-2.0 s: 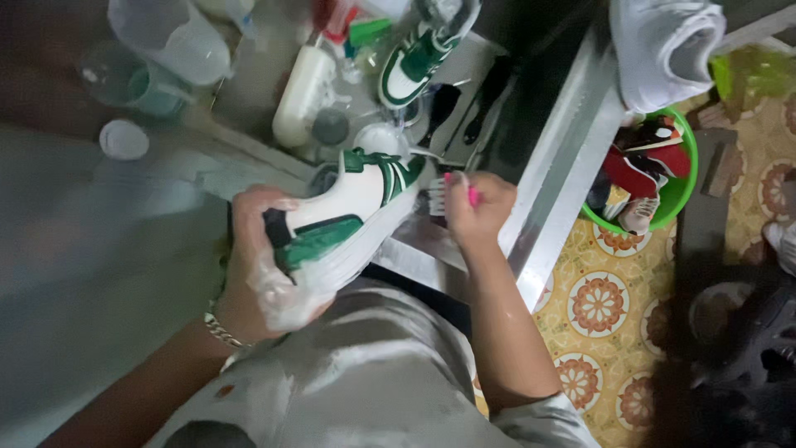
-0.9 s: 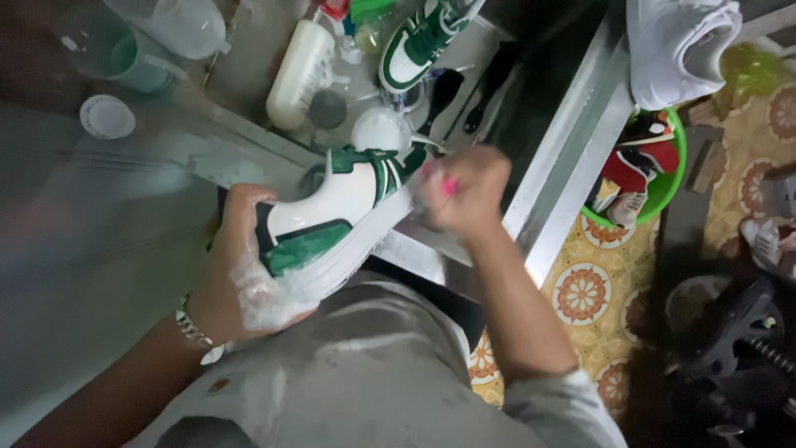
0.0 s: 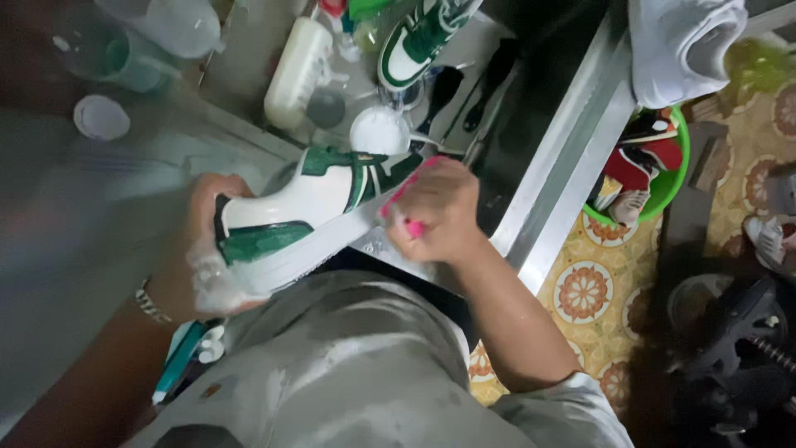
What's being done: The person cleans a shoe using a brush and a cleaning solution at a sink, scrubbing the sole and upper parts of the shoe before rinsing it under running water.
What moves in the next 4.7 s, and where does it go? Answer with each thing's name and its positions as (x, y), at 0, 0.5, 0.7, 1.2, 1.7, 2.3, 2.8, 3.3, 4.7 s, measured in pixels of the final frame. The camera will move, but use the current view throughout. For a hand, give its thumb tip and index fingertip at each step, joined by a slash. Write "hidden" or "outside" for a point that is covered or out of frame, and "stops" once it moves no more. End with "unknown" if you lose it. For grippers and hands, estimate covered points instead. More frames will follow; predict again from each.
green and white sneaker: (311, 218) (315, 216) (325, 229) (258, 167) (255, 172) (251, 179) (258, 175) (282, 169) (348, 183)
pink scrub brush: (413, 199) (454, 145) (465, 104) (476, 66) stops
yellow and green sponge: hidden hidden hidden hidden hidden hidden hidden (454, 138) (483, 149)
white-handled brush: hidden hidden hidden hidden (438, 128) (414, 117) (414, 107) stops
left hand: (282, 278)/(259, 210) (260, 245)/(274, 233) (267, 271)/(263, 250) (171, 263)/(195, 264) (219, 207)/(211, 233) (206, 217)/(184, 217) (228, 207)/(239, 190) (275, 176)/(279, 172) (387, 232)/(360, 240)
right hand: (385, 208)/(410, 231) (444, 129)/(458, 154) (481, 89)/(469, 95) (432, 158)/(429, 142) (439, 131)/(442, 113) (435, 128)/(437, 123) (402, 184)/(402, 170) (440, 143)/(449, 133) (448, 179)/(516, 123)

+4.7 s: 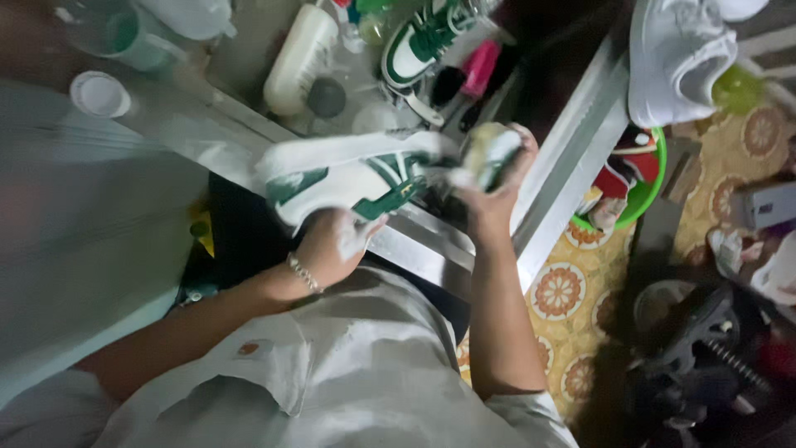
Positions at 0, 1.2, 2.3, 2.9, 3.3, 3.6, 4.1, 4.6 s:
green and white sneaker: (352, 178) (358, 168) (368, 166) (372, 154) (367, 157) (380, 158) (427, 175) (404, 181)
yellow and green sponge: (489, 156) (438, 129) (458, 144) (407, 159) (448, 150) (441, 150) (374, 218) (449, 159)
left hand: (388, 229)/(361, 236) (389, 218)/(382, 220) (414, 205)/(400, 211) (393, 203)/(379, 214) (400, 211)/(381, 209) (423, 188)/(409, 184) (320, 156)/(386, 196) (321, 162)/(389, 173)
right hand: (453, 182)/(522, 133) (440, 149)/(443, 138) (461, 156)/(466, 151) (435, 190)/(429, 176) (454, 168)/(449, 153) (452, 167)/(451, 154) (384, 233)/(375, 209) (462, 190)/(452, 181)

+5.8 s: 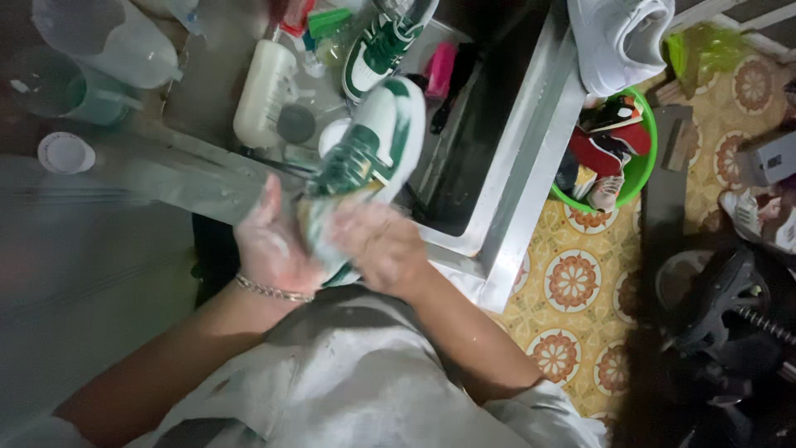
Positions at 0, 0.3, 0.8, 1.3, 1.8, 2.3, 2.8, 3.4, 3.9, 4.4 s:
green and white sneaker: (364, 168) (347, 163) (329, 170) (345, 151) (367, 164) (371, 153) (394, 121) (333, 108) (324, 88) (304, 70)
yellow and green sponge: (326, 224) (320, 180) (346, 177) (331, 209) (399, 186) (366, 248) hidden hidden hidden hidden
left hand: (275, 175)/(340, 164) (257, 137)/(320, 160) (259, 102)/(336, 153) (287, 108)/(353, 147) (375, 267)/(378, 217) (371, 257)/(385, 204) (389, 239)/(402, 218) (307, 133)/(324, 132) (321, 129)/(318, 124) (262, 94)/(261, 79)
right hand: (356, 240)/(340, 213) (358, 206)/(351, 185) (374, 198)/(360, 183) (378, 175)/(370, 162) (414, 205)/(406, 185) (381, 273)/(366, 263) (410, 163)/(394, 131) (368, 138)/(356, 116) (389, 131)/(396, 114) (395, 126)/(407, 113)

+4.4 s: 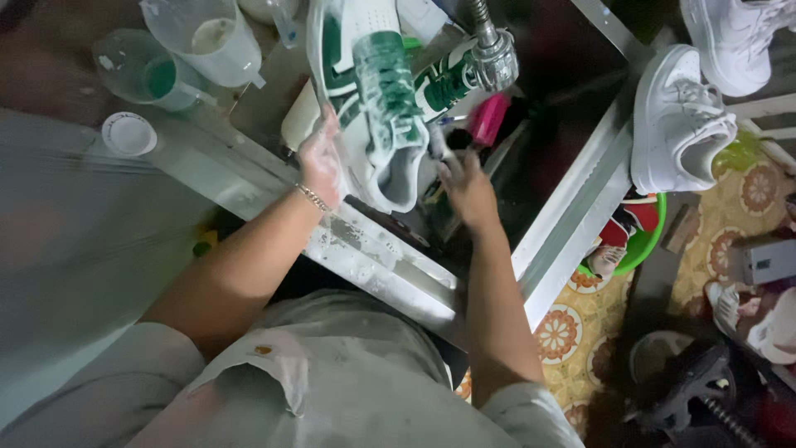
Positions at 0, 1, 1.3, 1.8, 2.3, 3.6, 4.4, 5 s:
green and white sneaker: (373, 100) (408, 124) (414, 140) (420, 141) (423, 146) (436, 149) (432, 162) (433, 151)
white-handled brush: (439, 144) (419, 211) (440, 197) (419, 218) (423, 215) (419, 235) stops
left hand: (328, 114)/(329, 97) (382, 112)/(392, 103) (403, 126)/(403, 128) (407, 126)/(409, 130) (411, 128)/(401, 146) (389, 142)/(411, 135) (419, 153)/(401, 143) (416, 152)/(385, 131)
right hand: (443, 169)/(454, 157) (432, 230)/(436, 218) (444, 207)/(441, 198) (426, 220)/(426, 209) (434, 216)/(437, 208) (424, 245)/(426, 238) (419, 244)/(422, 248) (416, 238)/(415, 240)

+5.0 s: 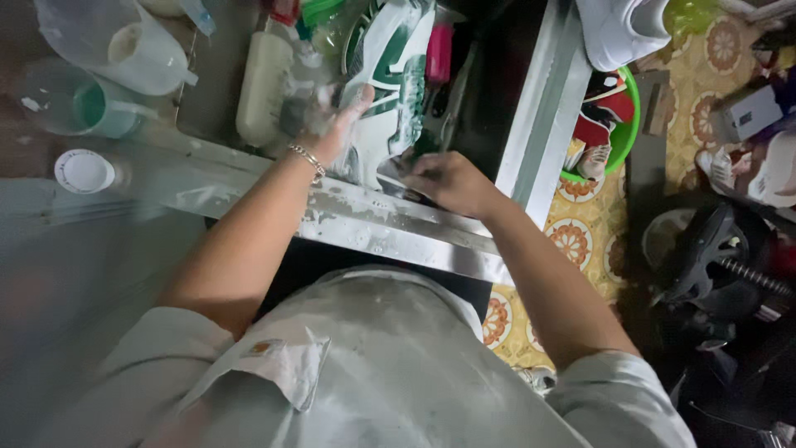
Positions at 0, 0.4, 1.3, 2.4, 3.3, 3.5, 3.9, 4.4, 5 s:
green and white sneaker: (388, 93) (394, 94) (321, 79) (367, 123) (369, 95) (379, 91) (375, 81) (379, 87) (418, 106)
white-handled brush: (394, 179) (395, 180) (377, 148) (394, 116) (395, 160) (402, 157) (399, 174) hidden hidden
left hand: (371, 96)/(337, 91) (368, 112)/(337, 82) (251, 42)/(295, 37) (324, 67)/(334, 70) (345, 75)/(353, 96) (357, 75)/(354, 106) (351, 102)/(331, 82) (379, 80)/(356, 74) outside
right hand: (398, 181)/(398, 185) (400, 185)/(402, 181) (380, 144)/(380, 144) (419, 122)/(425, 124) (398, 166)/(392, 149) (404, 162)/(415, 169) (405, 163)/(396, 176) (424, 115)/(432, 95) (399, 123)/(433, 80)

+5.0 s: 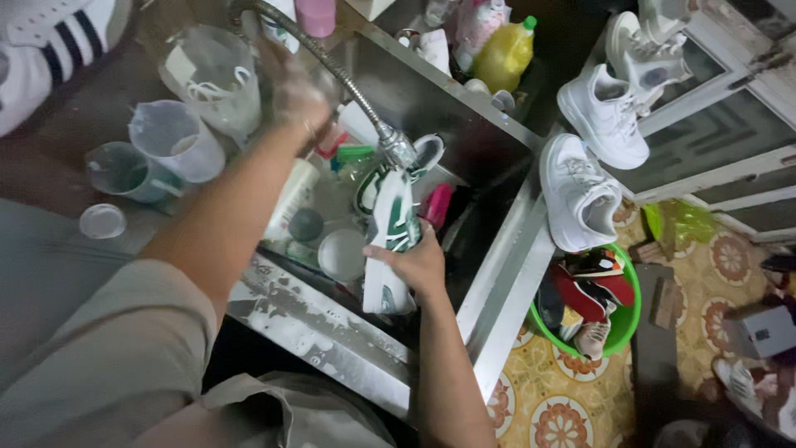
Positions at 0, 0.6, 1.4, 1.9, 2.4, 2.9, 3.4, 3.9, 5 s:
green and white sneaker: (393, 239) (399, 234) (403, 220) (406, 207) (410, 202) (403, 195) (408, 181) (405, 171) (440, 175)
left hand: (325, 71)/(284, 60) (354, 172)/(343, 175) (399, 166)/(410, 171) (393, 168)/(407, 174) (391, 162)/(400, 166) (373, 146)/(387, 153) (384, 157)/(381, 161) (378, 149)/(382, 157) (420, 216)/(412, 176)
right hand: (369, 248)/(414, 222) (373, 244)/(419, 213) (376, 242)/(421, 199) (381, 246)/(426, 193) (383, 235)/(435, 191) (391, 235)/(436, 189) (388, 212)/(428, 189) (386, 206)/(432, 183) (444, 182)/(452, 192)

